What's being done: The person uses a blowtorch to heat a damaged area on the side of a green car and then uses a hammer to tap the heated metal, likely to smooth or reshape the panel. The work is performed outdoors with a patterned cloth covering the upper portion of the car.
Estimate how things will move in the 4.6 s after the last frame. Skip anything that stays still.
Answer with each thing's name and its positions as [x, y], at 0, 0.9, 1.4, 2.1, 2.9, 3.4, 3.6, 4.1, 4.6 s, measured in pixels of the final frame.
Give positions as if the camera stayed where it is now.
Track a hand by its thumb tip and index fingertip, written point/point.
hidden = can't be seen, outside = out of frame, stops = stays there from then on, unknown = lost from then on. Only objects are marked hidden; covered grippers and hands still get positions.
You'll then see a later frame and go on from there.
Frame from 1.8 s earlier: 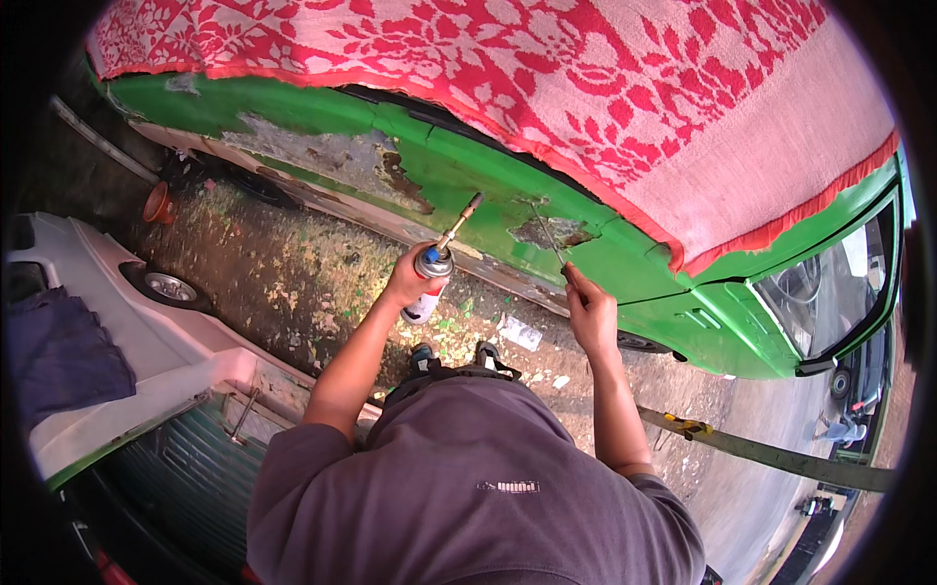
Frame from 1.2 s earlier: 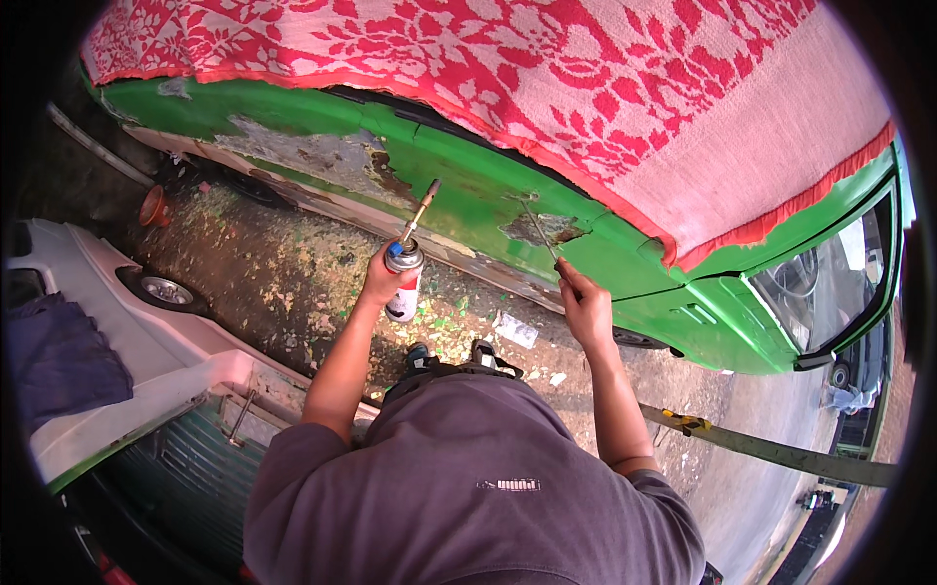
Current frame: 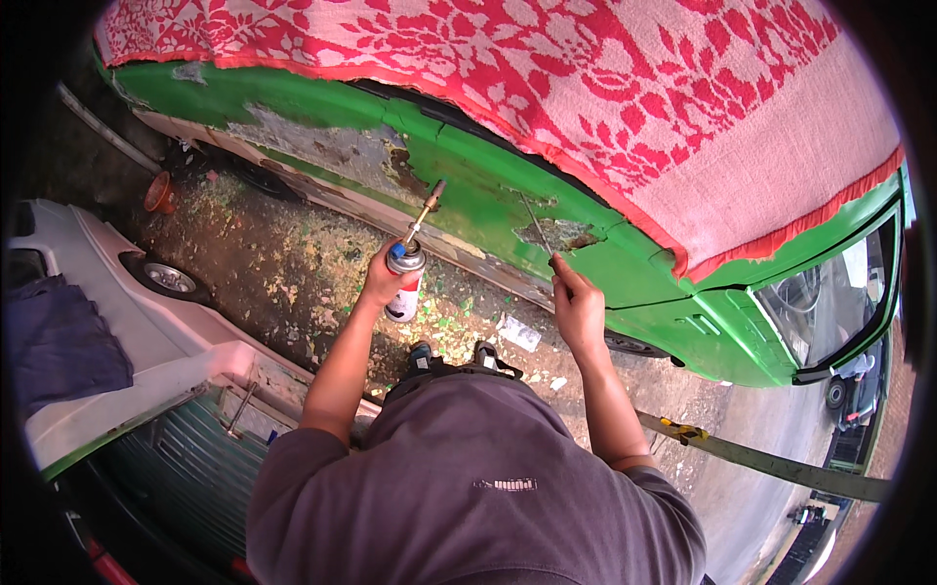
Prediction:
gas canister blowtorch: [406, 260] [427, 264] [413, 249] [426, 252] [412, 244] [405, 241] [420, 250] [452, 264] [438, 279]
long thin metal scraper with dark handle: [548, 244] [560, 252] [567, 255] [568, 255] [563, 253] [562, 252] [562, 253] [587, 270] [576, 255]
left hand: [419, 273]/[411, 243] [437, 280]/[431, 246] [427, 264]/[420, 231] [439, 267]/[431, 232] [427, 258]/[420, 229] [419, 255]/[414, 228] [433, 265]/[428, 235] [465, 281]/[460, 248] [451, 295]/[443, 263]
right hand: [557, 279]/[556, 255] [570, 287]/[573, 264] [577, 290]/[580, 267] [577, 291]/[579, 267] [573, 290]/[576, 267] [571, 288]/[574, 265] [571, 290]/[574, 268] [595, 309]/[599, 287] [590, 295]/[591, 271]

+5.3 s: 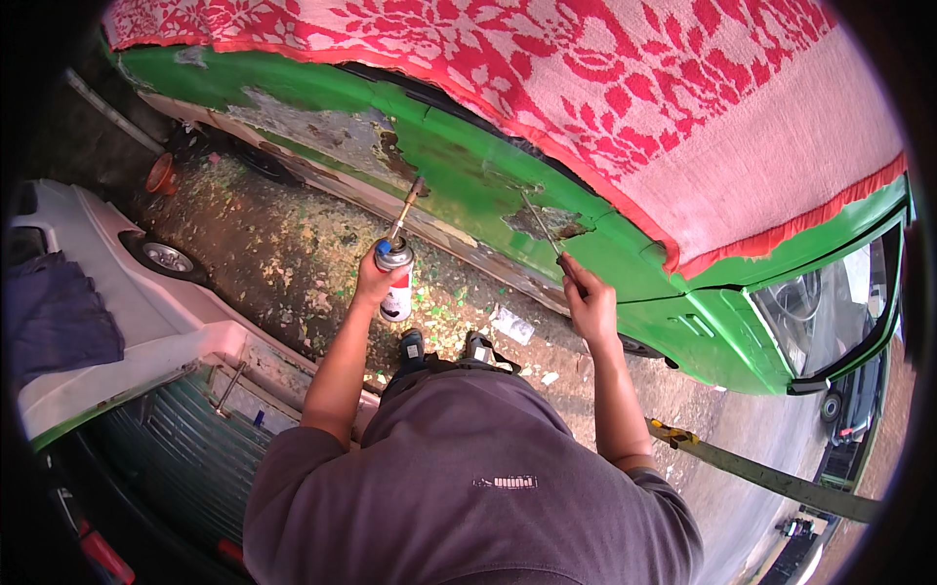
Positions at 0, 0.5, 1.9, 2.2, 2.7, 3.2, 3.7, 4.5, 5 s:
gas canister blowtorch: [394, 259] [388, 250] [392, 249] [403, 249] [408, 251] [412, 253] [416, 253] [425, 259] [443, 272]
long thin metal scraper with dark handle: [553, 241] [547, 221] [569, 219] [572, 226] [576, 226] [577, 230] [575, 233] [575, 226] [590, 251]
left hand: [407, 266]/[399, 248] [401, 262]/[394, 238] [405, 264]/[400, 232] [414, 265]/[410, 235] [421, 265]/[416, 235] [424, 264]/[419, 232] [428, 268]/[422, 234] [439, 274]/[432, 244] [456, 288]/[448, 256]
right hand: [569, 281]/[567, 257] [563, 253]/[558, 231] [590, 251]/[584, 233] [590, 258]/[583, 240] [596, 260]/[589, 241] [598, 259]/[589, 241] [595, 258]/[585, 240] [595, 258]/[587, 239] [605, 280]/[602, 260]

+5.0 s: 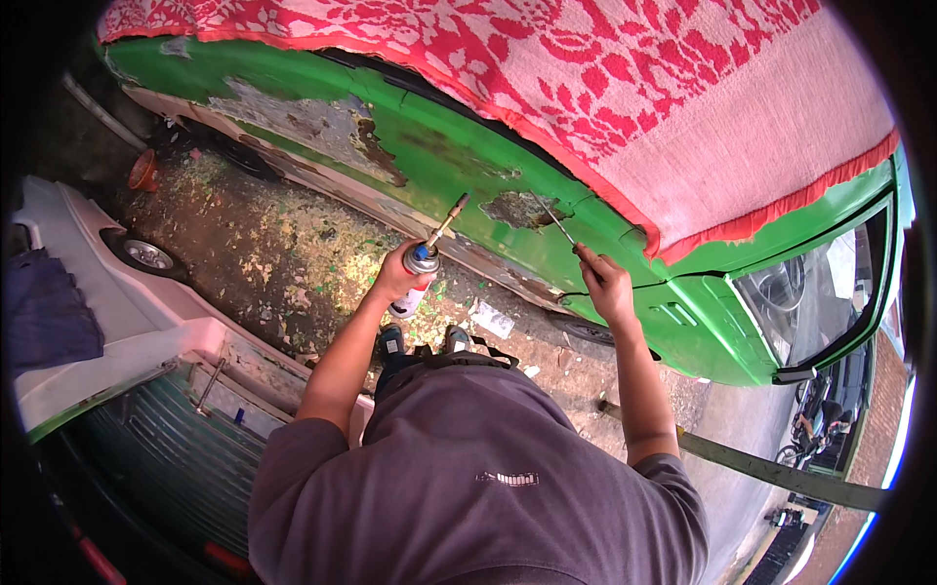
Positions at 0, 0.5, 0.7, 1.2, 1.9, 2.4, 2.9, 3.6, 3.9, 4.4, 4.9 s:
gas canister blowtorch: [420, 262] [417, 256] [425, 262] [428, 268] [426, 274] [414, 251] [420, 254] [419, 247] [413, 240] [410, 255] [398, 237]
long thin metal scraper with dark handle: [570, 238] [576, 263] [578, 268] [580, 275] [576, 276] [574, 273] [568, 275] [564, 276] [563, 276] [559, 274] [551, 267]
left hand: [433, 277]/[425, 245] [431, 270]/[423, 242] [438, 275]/[430, 247] [441, 279]/[432, 254] [440, 285]/[431, 261] [428, 261]/[418, 240] [435, 265]/[426, 241] [432, 260]/[425, 236] [428, 253]/[419, 227] [424, 264]/[415, 242] [411, 247]/[403, 226]
right hand: [585, 267]/[581, 247] [590, 293]/[589, 274] [592, 298]/[591, 279] [594, 304]/[594, 285] [591, 306]/[591, 287] [588, 303]/[588, 283] [581, 305]/[582, 286] [576, 307]/[577, 287] [576, 306]/[578, 286] [571, 305]/[572, 285] [565, 298]/[564, 277]

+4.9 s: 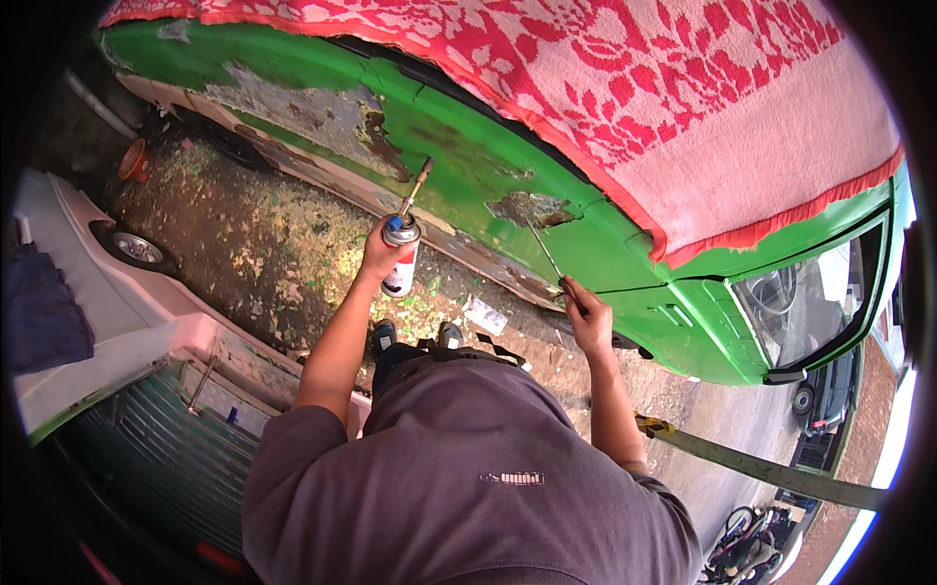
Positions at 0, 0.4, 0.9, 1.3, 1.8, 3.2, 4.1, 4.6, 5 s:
gas canister blowtorch: [401, 234] [390, 229] [371, 224] [371, 227] [388, 228] [394, 230] [405, 247] [408, 245] [411, 251]
long thin metal scraper with dark handle: [556, 268] [544, 265] [530, 265] [527, 269] [534, 271] [536, 257] [541, 262] [546, 266] [548, 268]
left hand: [414, 244]/[406, 222] [403, 240]/[396, 218] [384, 231]/[377, 215] [383, 235]/[376, 218] [400, 238]/[393, 217] [405, 242]/[399, 218] [417, 259]/[411, 233] [422, 257]/[415, 233] [424, 263]/[419, 239]
right hand: [569, 298]/[569, 278] [555, 297]/[557, 276] [541, 298]/[544, 276] [537, 301]/[542, 279] [543, 304]/[547, 281] [546, 289]/[549, 268] [552, 295]/[555, 273] [556, 300]/[560, 278] [556, 300]/[560, 279]

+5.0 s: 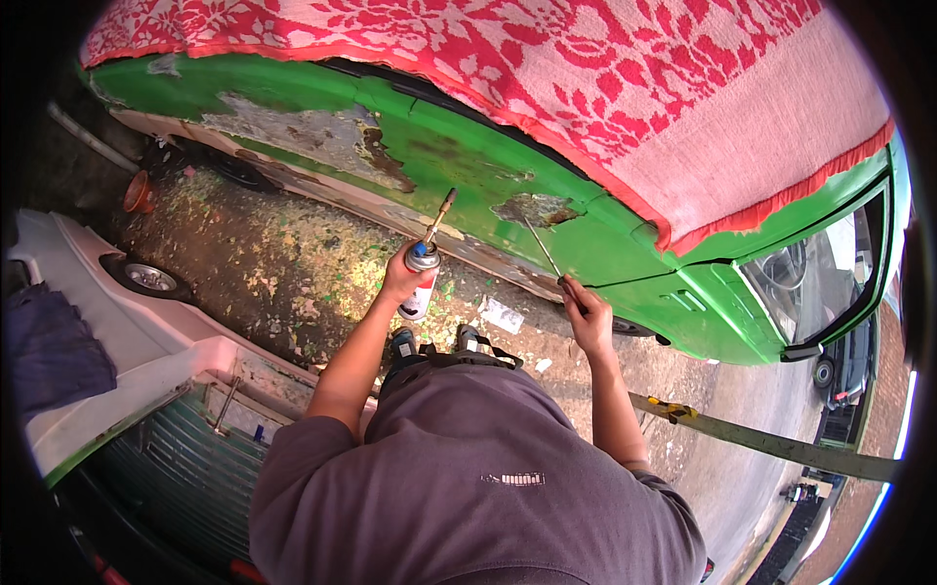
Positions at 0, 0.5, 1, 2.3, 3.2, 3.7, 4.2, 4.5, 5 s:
gas canister blowtorch: [422, 260] [422, 265] [434, 268] [438, 268] [465, 259] [470, 256] [480, 257] [486, 259] [442, 258]
long thin metal scraper with dark handle: [556, 266] [558, 265] [558, 263] [561, 267] [580, 285] stops
left hand: [435, 271]/[428, 248] [435, 274]/[427, 250] [449, 278]/[440, 251] [450, 283]/[445, 250] [477, 279]/[475, 245] [483, 273]/[478, 239] [491, 275]/[488, 239] [497, 277]/[495, 242] [456, 271]/[449, 243]
right hand: [567, 297]/[570, 275] [572, 297]/[572, 275] [573, 293]/[573, 271] [571, 299]/[574, 278] [583, 320]/[591, 300] stops

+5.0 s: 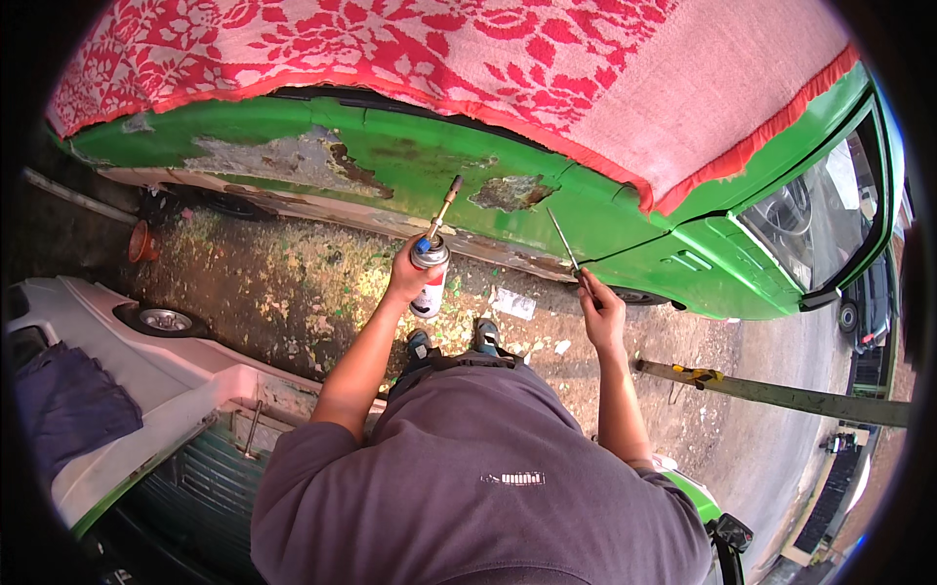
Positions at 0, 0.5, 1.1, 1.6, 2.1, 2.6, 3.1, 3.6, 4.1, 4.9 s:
gas canister blowtorch: [429, 256] [424, 270] [428, 270] [426, 268] [447, 277] [452, 281] [458, 282] [469, 284] [466, 281] hidden
long thin metal scraper with dark handle: [572, 257] [569, 262] [566, 282] [565, 279] [577, 267] [584, 265] [583, 263] [589, 264] stops
left hand: [445, 267]/[435, 240] [438, 281]/[430, 259] [439, 280]/[434, 260] [437, 278]/[430, 255] [460, 286]/[450, 266] [464, 289]/[454, 271] [470, 290]/[460, 270] [482, 292]/[471, 270] [480, 290]/[469, 269] unknown
right hand: [584, 290]/[587, 270] [581, 297]/[584, 274] [574, 316]/[579, 294] [572, 312]/[577, 290] [591, 298]/[592, 277] [599, 293]/[599, 271] [601, 292]/[600, 269] stops

